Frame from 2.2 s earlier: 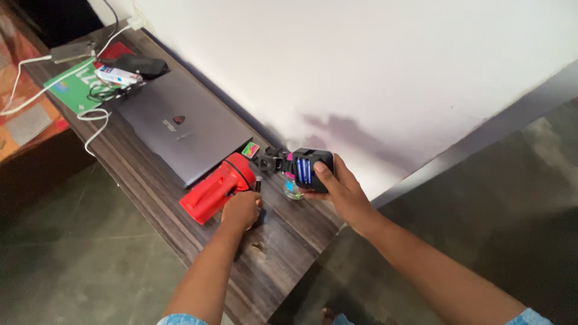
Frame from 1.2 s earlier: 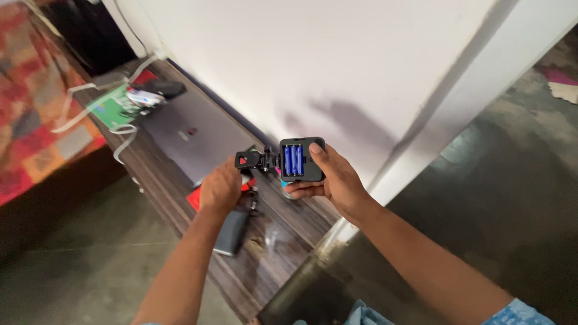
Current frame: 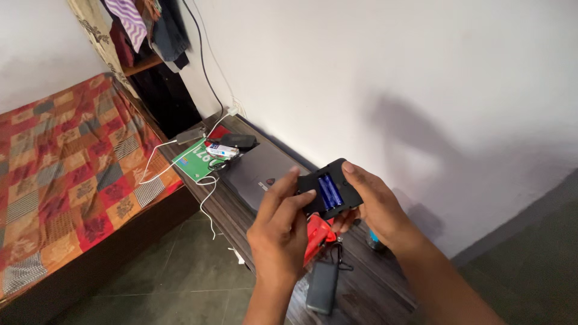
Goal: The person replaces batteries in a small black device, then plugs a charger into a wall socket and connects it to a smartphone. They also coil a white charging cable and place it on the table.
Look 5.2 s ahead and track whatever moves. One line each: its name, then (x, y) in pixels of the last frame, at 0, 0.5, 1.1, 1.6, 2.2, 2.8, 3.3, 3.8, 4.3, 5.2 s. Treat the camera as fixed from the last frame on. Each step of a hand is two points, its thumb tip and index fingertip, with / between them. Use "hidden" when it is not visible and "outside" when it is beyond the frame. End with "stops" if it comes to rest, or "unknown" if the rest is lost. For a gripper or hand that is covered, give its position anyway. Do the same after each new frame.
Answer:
black clip-on LED light: (332, 189) (323, 174) (324, 186) (323, 179) (324, 182) (327, 177) (324, 180) (324, 184) (324, 188) (312, 192)
black battery cover: (306, 185) (296, 190) (313, 183) (316, 184) (317, 187) (324, 185) (324, 189) (323, 194) (326, 198) (313, 202)
left hand: (298, 204)/(307, 190) (290, 196)/(291, 182) (323, 180)/(320, 166) (325, 178)/(314, 163) (329, 192)/(317, 173) (313, 194)/(314, 152) (312, 190)/(301, 165) (313, 193)/(301, 167) (322, 198)/(313, 177) (314, 196)/(306, 186)
right hand: (353, 166)/(331, 188) (329, 178)/(326, 178) (341, 160)/(319, 175) (349, 154)/(315, 174) (339, 162)/(318, 180) (332, 171)/(319, 168) (331, 179)/(319, 169) (330, 185)/(322, 171) (329, 187)/(323, 175) (324, 200)/(314, 187)

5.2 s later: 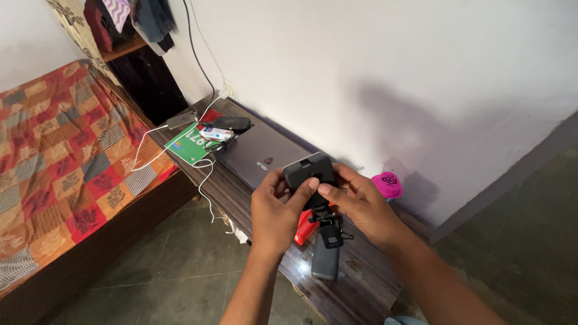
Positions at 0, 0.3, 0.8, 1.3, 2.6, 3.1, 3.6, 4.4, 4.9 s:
black clip-on LED light: (311, 179) (288, 178) (287, 168) (312, 171) (353, 174) (345, 170) (350, 168) (358, 173) (349, 196)
black battery cover: (312, 188) (293, 184) (293, 172) hidden hidden hidden hidden hidden hidden
left hand: (313, 182)/(304, 173) (280, 173)/(279, 175) (298, 175)/(272, 156) (319, 182)/(296, 151) (364, 188)/(350, 158) (337, 160)/(336, 140) (356, 185)/(345, 140) (350, 174)/(343, 136) (330, 195)/(327, 159)
right hand: (324, 185)/(312, 174) (335, 180)/(320, 170) (324, 188)/(314, 182) (325, 186)/(314, 163) (386, 159)/(350, 163) (375, 154)/(339, 162) (375, 153)/(349, 148) (369, 162)/(357, 157) (362, 182)/(346, 175)

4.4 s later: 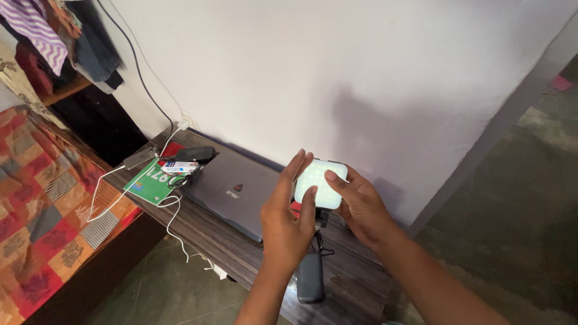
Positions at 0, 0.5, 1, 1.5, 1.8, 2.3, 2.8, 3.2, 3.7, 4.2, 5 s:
black clip-on LED light: (321, 184) (314, 209) (321, 227) (346, 231) (353, 226) (350, 238) (343, 243) (343, 251) stops
dark gray power bank with loop: (310, 277) (310, 277) (310, 277) (310, 277) (310, 277) (317, 248) (314, 247) (320, 244) (361, 294) (299, 306) (163, 208)
left hand: (313, 187)/(300, 151) (295, 211)/(288, 176) (338, 246)/(314, 217) (360, 237)/(327, 240) (354, 227)/(333, 228) (326, 250)/(307, 237) (328, 259)/(296, 229) (314, 232)/(321, 224) (324, 261)/(350, 230) (242, 260)/(281, 228) (107, 105)/(137, 85)
right hand: (331, 171)/(320, 167) (327, 192)/(311, 186) (335, 214)/(320, 204) (355, 219)/(342, 221) (365, 218)/(351, 219) (354, 230)/(353, 231) (350, 236)/(353, 230) (356, 209)/(351, 202) (373, 212)/(363, 221) (246, 314)/(250, 190) (157, 162)/(162, 152)

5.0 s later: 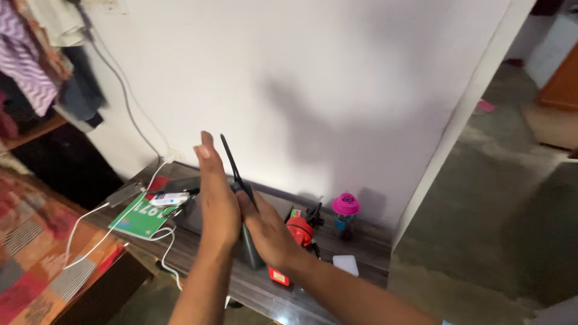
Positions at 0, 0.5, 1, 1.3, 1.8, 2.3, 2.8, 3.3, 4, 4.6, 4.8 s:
dark gray power bank with loop: (247, 230) (237, 226) (247, 185) (241, 198) (225, 207) (264, 213) (400, 208) (406, 227) (193, 250) (106, 204) (113, 202)
left hand: (205, 152)/(203, 134) (227, 143)/(194, 123) (237, 182)/(212, 177) (257, 186)/(240, 179) (210, 196)/(220, 198) (235, 196)/(263, 197) (363, 192)/(367, 191) (382, 214)/(366, 209) (180, 237)/(188, 233) (111, 199)/(114, 199) (119, 196)/(108, 201)
right hand: (239, 194)/(222, 188) (246, 180)/(228, 184) (284, 152)/(246, 160) (278, 168)/(260, 178) (262, 191)/(263, 194) (308, 193)/(307, 186) (424, 198)/(417, 196) (440, 203)/(429, 192) (234, 215)/(228, 207) (178, 163)/(179, 159) (166, 157)/(167, 153)

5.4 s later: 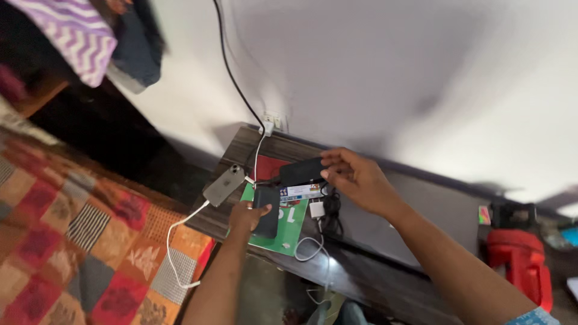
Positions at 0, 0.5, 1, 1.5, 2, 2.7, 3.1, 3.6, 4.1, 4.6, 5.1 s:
dark gray power bank with loop: (266, 212) (274, 216) (277, 225) stops
red flashlight: (520, 268) (520, 268) (520, 268) (520, 268) (520, 268) (520, 268) (499, 258) (439, 197) (353, 196) (366, 189) (379, 173)
flashlight charging cord with black plug: hidden hidden hidden hidden hidden hidden hidden hidden hidden (350, 169) (346, 146)
left hand: (270, 207)/(250, 206) (278, 212)/(270, 214) (279, 157)/(279, 152) (332, 140)/(330, 113) outside (535, 309)/(537, 294) (450, 255)/(448, 241) (383, 186)/(378, 184) (345, 180)/(348, 159) (350, 166)/(350, 156) (340, 126)/(335, 120)
right hand: (326, 175)/(324, 157) (326, 174)/(333, 154) (341, 166)/(345, 151) (442, 209)/(461, 160) outside (550, 299)/(559, 265) (496, 261)/(519, 244) (446, 196)/(459, 184) (366, 198)/(357, 187) (392, 191)/(390, 190) (402, 175)/(395, 175)

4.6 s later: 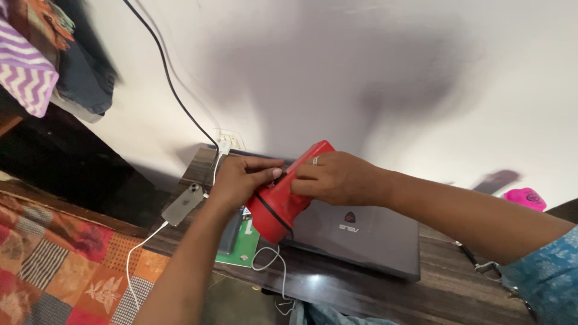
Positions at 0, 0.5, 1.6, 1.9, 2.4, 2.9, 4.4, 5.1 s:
red flashlight: (289, 191) (297, 174) (264, 165) (282, 166) (323, 193) (323, 195) (322, 187) (322, 187)
flashlight charging cord with black plug: (279, 175) (275, 155) (229, 164) (231, 177) (271, 153) (265, 155) (286, 192) (293, 197)
white phone charger with cable: (224, 147) (224, 147) (224, 147) (224, 147) hidden hidden (231, 162) (229, 170)
left hand: (277, 172)/(280, 164) (267, 137)/(263, 132) (210, 171)/(210, 161) (190, 183)/(187, 183) (244, 154)/(240, 149) (241, 130)/(243, 138) (243, 173)/(230, 173) (240, 181)/(228, 181)
right hand: (309, 191)/(305, 190) (318, 177)/(311, 176) (290, 174)/(277, 168) (310, 172)/(294, 162) (341, 187)/(335, 182) (336, 194)/(334, 190) (253, 177)/(253, 177) (247, 181)/(251, 178)

